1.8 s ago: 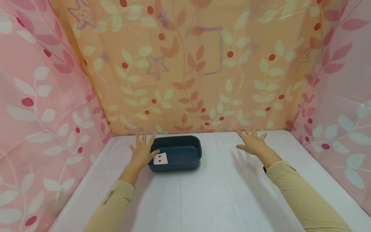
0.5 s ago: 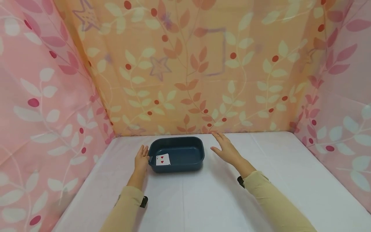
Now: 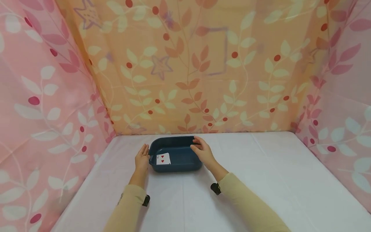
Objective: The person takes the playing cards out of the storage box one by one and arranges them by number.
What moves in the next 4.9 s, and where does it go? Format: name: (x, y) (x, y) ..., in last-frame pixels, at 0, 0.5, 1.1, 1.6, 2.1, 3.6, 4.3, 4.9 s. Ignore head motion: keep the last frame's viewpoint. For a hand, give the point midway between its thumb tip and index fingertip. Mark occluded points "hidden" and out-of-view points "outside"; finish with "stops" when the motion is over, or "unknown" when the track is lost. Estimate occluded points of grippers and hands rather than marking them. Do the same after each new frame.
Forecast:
three of hearts playing card: (163, 160) (163, 160) (163, 160) (163, 161) (163, 161) (162, 156) (181, 146) (190, 140)
right hand: (192, 141) (178, 144) (165, 156) (164, 158) (165, 160) (162, 151) (183, 140) (193, 135)

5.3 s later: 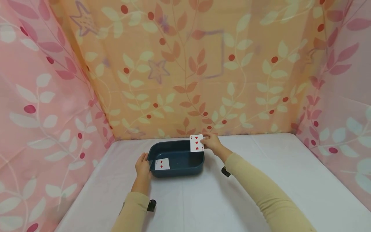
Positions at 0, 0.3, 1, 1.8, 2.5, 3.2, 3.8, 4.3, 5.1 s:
three of hearts playing card: (197, 143) (202, 142) (209, 141) (211, 144) (211, 148) stops
right hand: (200, 138) (206, 137) (213, 136) (216, 142) (216, 144) (222, 144) (221, 140) (211, 139) (194, 142)

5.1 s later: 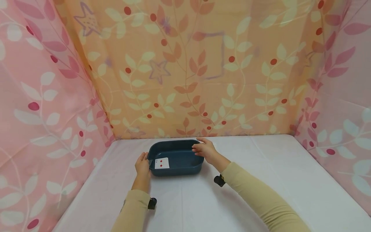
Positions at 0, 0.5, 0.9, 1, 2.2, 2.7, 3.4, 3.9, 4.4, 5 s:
three of diamonds playing card: (162, 164) (162, 164) (162, 164) (162, 164) (160, 165) (160, 164) (162, 161) (169, 154) (180, 153) (188, 152)
right hand: (194, 142) (185, 147) (180, 149) (178, 150) (162, 164) (162, 164) (163, 157) (173, 150) (183, 148) (192, 147)

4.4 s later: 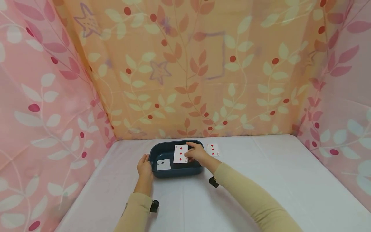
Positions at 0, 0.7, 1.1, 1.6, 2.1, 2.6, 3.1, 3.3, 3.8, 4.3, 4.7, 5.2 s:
three of diamonds playing card: (181, 154) (189, 153) (196, 151) (206, 149) (214, 147) (221, 146) (226, 146) (228, 146) (233, 146) (233, 148) stops
right hand: (184, 149) (193, 148) (201, 146) (210, 145) (219, 143) (226, 143) (232, 144) (234, 145) (239, 146) stops

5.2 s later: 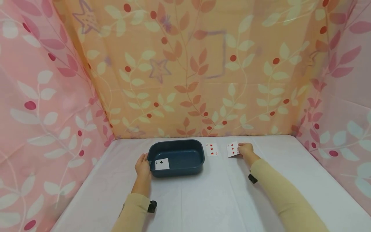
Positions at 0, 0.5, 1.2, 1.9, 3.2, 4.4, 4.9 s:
right hand: (239, 148) (238, 150) (236, 148) (223, 142) (192, 148) (167, 160) (164, 164)

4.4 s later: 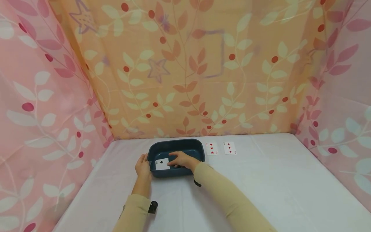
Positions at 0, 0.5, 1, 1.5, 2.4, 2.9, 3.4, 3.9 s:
two of clubs playing card: (162, 165) (161, 165) (159, 163) (159, 161) (179, 154) (187, 153) (195, 154) (201, 152)
right hand: (167, 160) (164, 164) (161, 163) (160, 157) (181, 148) (189, 148) (198, 148) (204, 149)

